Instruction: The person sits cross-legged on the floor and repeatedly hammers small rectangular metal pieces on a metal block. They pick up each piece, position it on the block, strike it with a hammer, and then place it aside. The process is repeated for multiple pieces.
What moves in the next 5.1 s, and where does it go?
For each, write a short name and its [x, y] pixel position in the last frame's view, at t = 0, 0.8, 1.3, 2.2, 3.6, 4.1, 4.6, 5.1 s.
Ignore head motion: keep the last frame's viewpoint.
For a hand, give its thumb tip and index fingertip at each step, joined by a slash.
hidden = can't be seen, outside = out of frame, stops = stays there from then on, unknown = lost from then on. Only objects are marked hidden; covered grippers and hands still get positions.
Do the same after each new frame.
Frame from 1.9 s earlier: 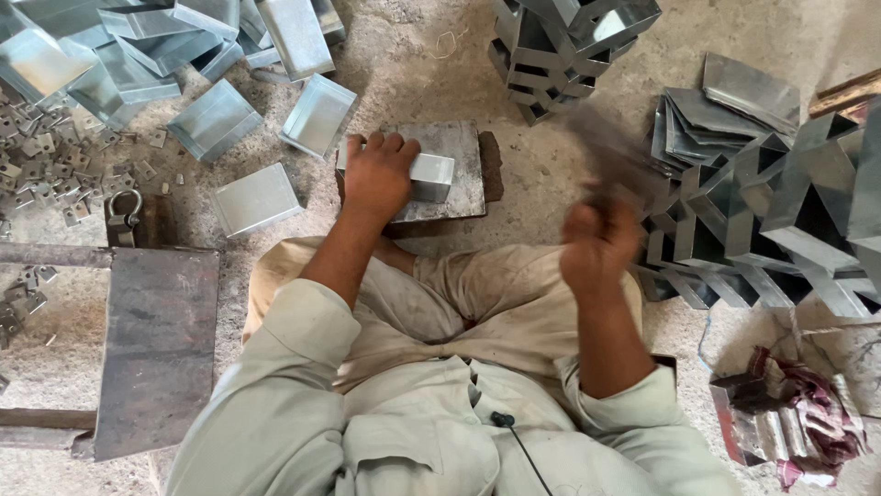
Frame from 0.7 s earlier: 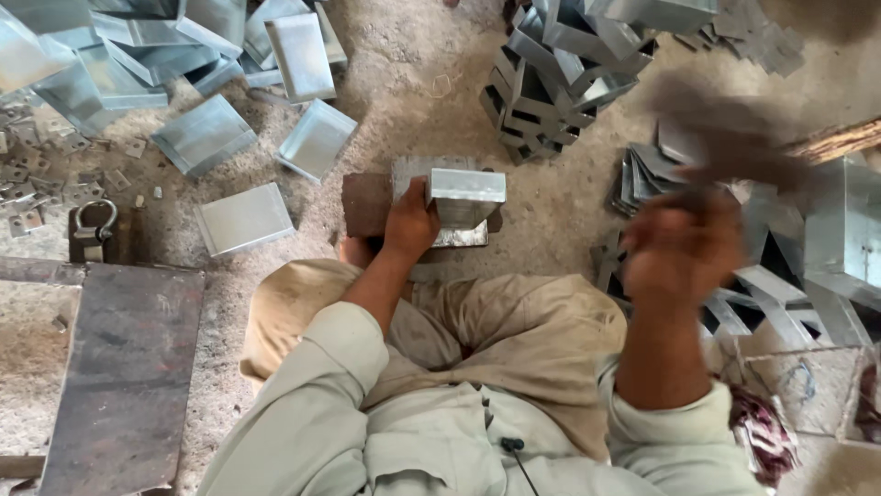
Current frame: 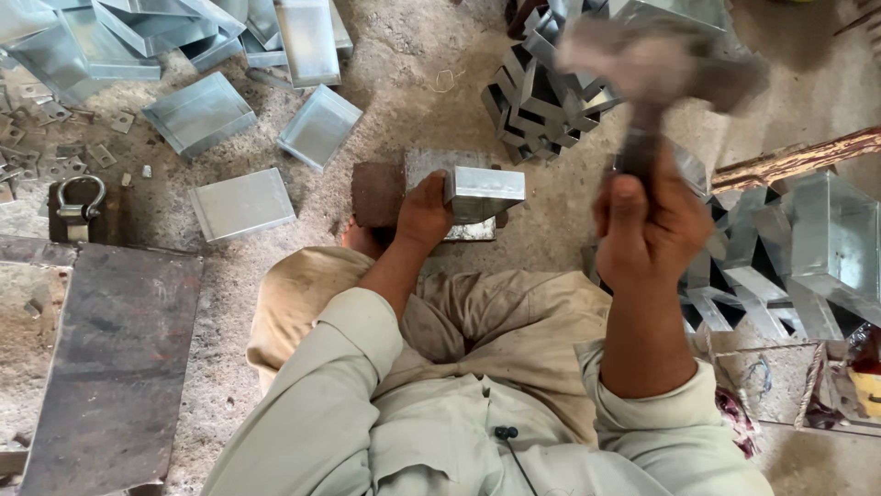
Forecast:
ball-peen hammer: [650, 103] [524, 185] [509, 193] [549, 204] [600, 208] [556, 206] [737, 227] [595, 204]
rectangular sheet-metal tray: [485, 194] [481, 194] [485, 192] [472, 192] [444, 195] [436, 198] [397, 221] [395, 219]
left hand: [449, 194]/[443, 173] [452, 195]/[446, 171] [449, 195]/[445, 170] [443, 192]/[441, 172] [439, 186]/[454, 176] [438, 247]/[437, 161] [428, 197]/[405, 214] [425, 200]/[400, 213]
right hand: [616, 188]/[622, 143] [516, 213]/[525, 190] [511, 221]/[518, 197] [520, 233]/[531, 210] [534, 228]/[542, 205] [509, 238]/[509, 224] [636, 253]/[623, 251] [541, 236]/[535, 222]

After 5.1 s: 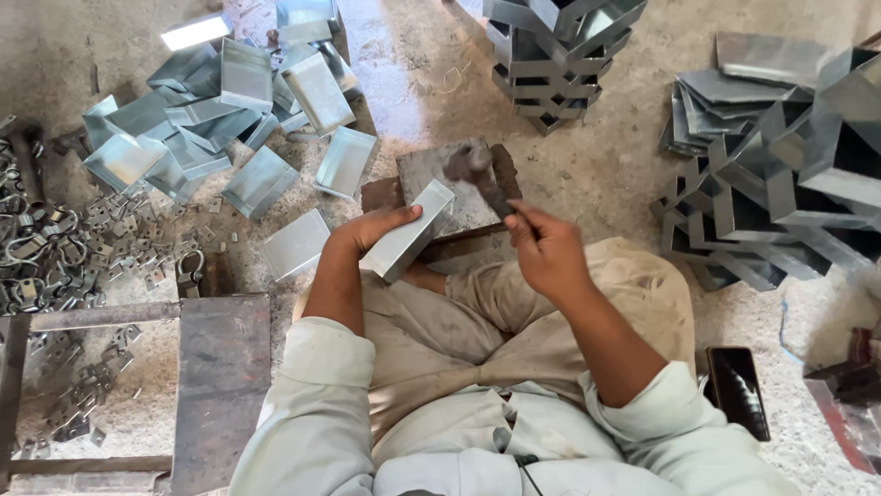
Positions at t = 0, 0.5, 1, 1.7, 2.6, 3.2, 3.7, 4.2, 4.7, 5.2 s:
ball-peen hammer: [486, 186] [503, 193] [494, 183] [498, 221] [473, 218] [470, 221] [470, 221] [470, 221] [468, 215] [503, 191]
rectangular sheet-metal tray: [409, 230] [415, 232] [428, 200] [418, 200] [267, 143] stops
rectangular sheet-metal tray: hidden hidden hidden hidden hidden hidden hidden outside [414, 205] [389, 198]
left hand: [418, 209]/[417, 223] [431, 233]/[399, 183] [436, 239]/[408, 172] [420, 248]/[402, 176] [408, 187]/[377, 163] [406, 176]/[379, 153] [409, 170]/[384, 147] [402, 169]/[380, 149] [398, 197]/[399, 188] [397, 180]/[402, 172]
right hand: [512, 219]/[512, 205] [510, 221]/[509, 226] [509, 215]/[511, 200] [505, 236]/[507, 205] [493, 234]/[514, 197] [525, 166]/[537, 152] unknown

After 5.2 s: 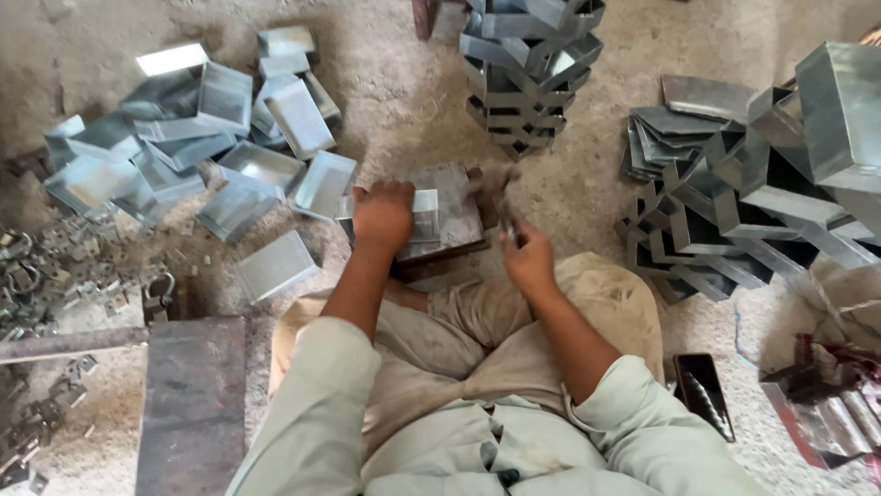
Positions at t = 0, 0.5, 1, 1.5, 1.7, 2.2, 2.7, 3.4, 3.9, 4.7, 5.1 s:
ball-peen hammer: [502, 209] [573, 160] [490, 174] [484, 214] [485, 216] [490, 209] [480, 218] [559, 171] [480, 200] [528, 216] [523, 219]
rectangular sheet-metal tray: [392, 216] [393, 221] [392, 214] [394, 219] [406, 204] [411, 207] [413, 208] [395, 240] [390, 240] [413, 217] [412, 211]
left hand: [401, 198]/[405, 190] [406, 210]/[407, 204] [407, 202]/[408, 199] [404, 214]/[406, 200] [411, 197]/[397, 166] [418, 248]/[395, 175] [418, 247]/[398, 174] [408, 228]/[389, 217] [398, 230]/[393, 245] [402, 239]/[407, 185] [392, 200]/[400, 186]
right hand: [501, 231]/[506, 226] [543, 196]/[564, 170] [493, 212]/[500, 177] [497, 244]/[497, 216] [498, 245]/[498, 218] [502, 235]/[504, 209] [493, 236]/[488, 211] [551, 210]/[572, 185] [489, 231]/[495, 204] [523, 217]/[525, 219] [516, 225]/[518, 225]

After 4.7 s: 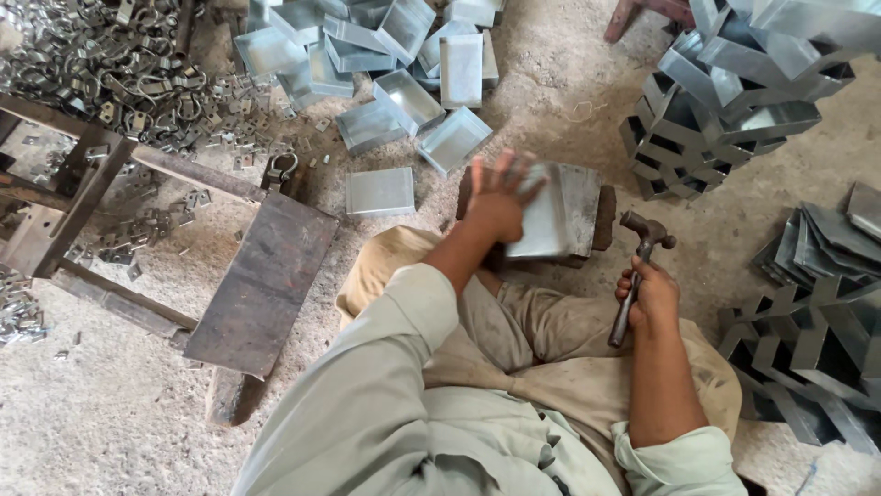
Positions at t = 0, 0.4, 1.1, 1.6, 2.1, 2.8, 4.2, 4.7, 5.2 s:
ball-peen hammer: [640, 259] [635, 259] outside [694, 193] [641, 210] [795, 218] [642, 234] outside [653, 220]
rectangular sheet-metal tray: [531, 211] [530, 206] [522, 204] [522, 202] [522, 204] [517, 197] [530, 215] [492, 232] [493, 236]
left hand: [512, 227]/[540, 178] [519, 186]/[531, 176] [535, 196]/[540, 188] [536, 194]/[542, 188] [533, 197]/[541, 189] [533, 192]/[540, 184] [524, 252]/[527, 185] [514, 214]/[505, 231] [511, 220]/[500, 233]
right hand: [635, 258]/[635, 260] [624, 262]/[625, 263] [767, 262]/[838, 253] [660, 243]/[687, 224] [622, 248]/[641, 219] [711, 252]/[746, 235] [619, 265]/[637, 244] [813, 318]/[862, 315] [628, 266]/[648, 242]

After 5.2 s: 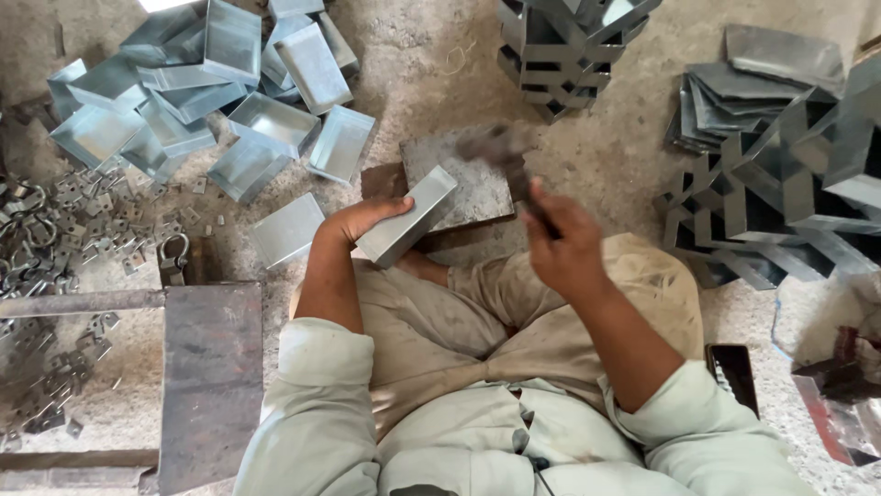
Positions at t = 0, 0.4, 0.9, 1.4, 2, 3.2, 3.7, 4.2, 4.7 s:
ball-peen hammer: [515, 174] [529, 158] [502, 174] [503, 202] [505, 203] [502, 214] [502, 214] [502, 214] [510, 202]
rectangular sheet-metal tray: [407, 215] [428, 181] [428, 174] [412, 164] [258, 100] [222, 111] stops
rectangular sheet-metal tray: hidden hidden hidden hidden outside outside outside [510, 73] [436, 163]
left hand: [409, 201]/[409, 213] [431, 228]/[405, 155] [427, 222]/[405, 146] [420, 208]/[411, 146] [311, 131]/[260, 77] [419, 173]/[384, 148] [420, 164]/[390, 141] [410, 152]/[436, 161] [401, 168]/[390, 134]
right hand: [524, 214]/[531, 185] [547, 200]/[554, 170] [512, 213]/[519, 189] [511, 228]/[517, 206] [506, 220]/[523, 190] [553, 130]/[568, 108] outside [508, 158]/[517, 149] [504, 219]/[511, 192]

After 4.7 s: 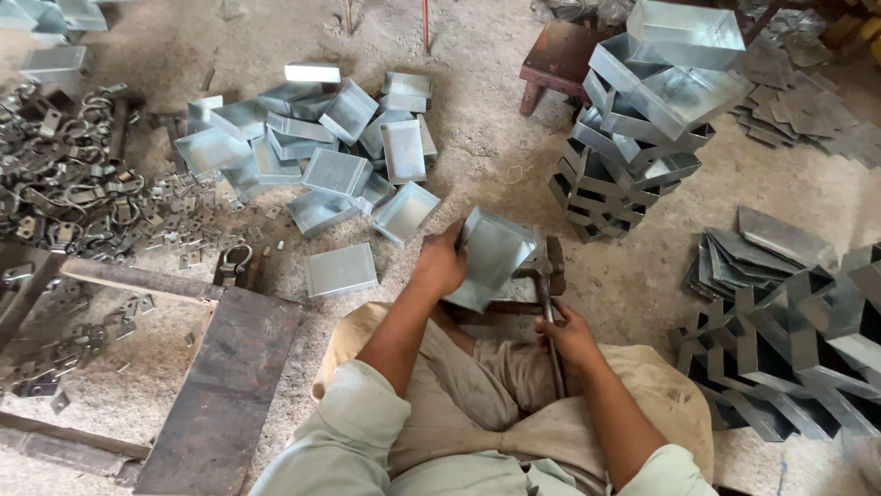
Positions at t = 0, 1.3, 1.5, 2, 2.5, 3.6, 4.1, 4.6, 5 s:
ball-peen hammer: [546, 306] [589, 309] [561, 332] [561, 325] [562, 317] [555, 325] stops
left hand: [464, 250]/[462, 222] [492, 263]/[493, 241] stops
right hand: [539, 320]/[548, 298] [573, 294]/[572, 316] [561, 304]/[563, 322] [543, 309]/[553, 316] [552, 303]/[553, 312] [537, 316]/[541, 319] stops

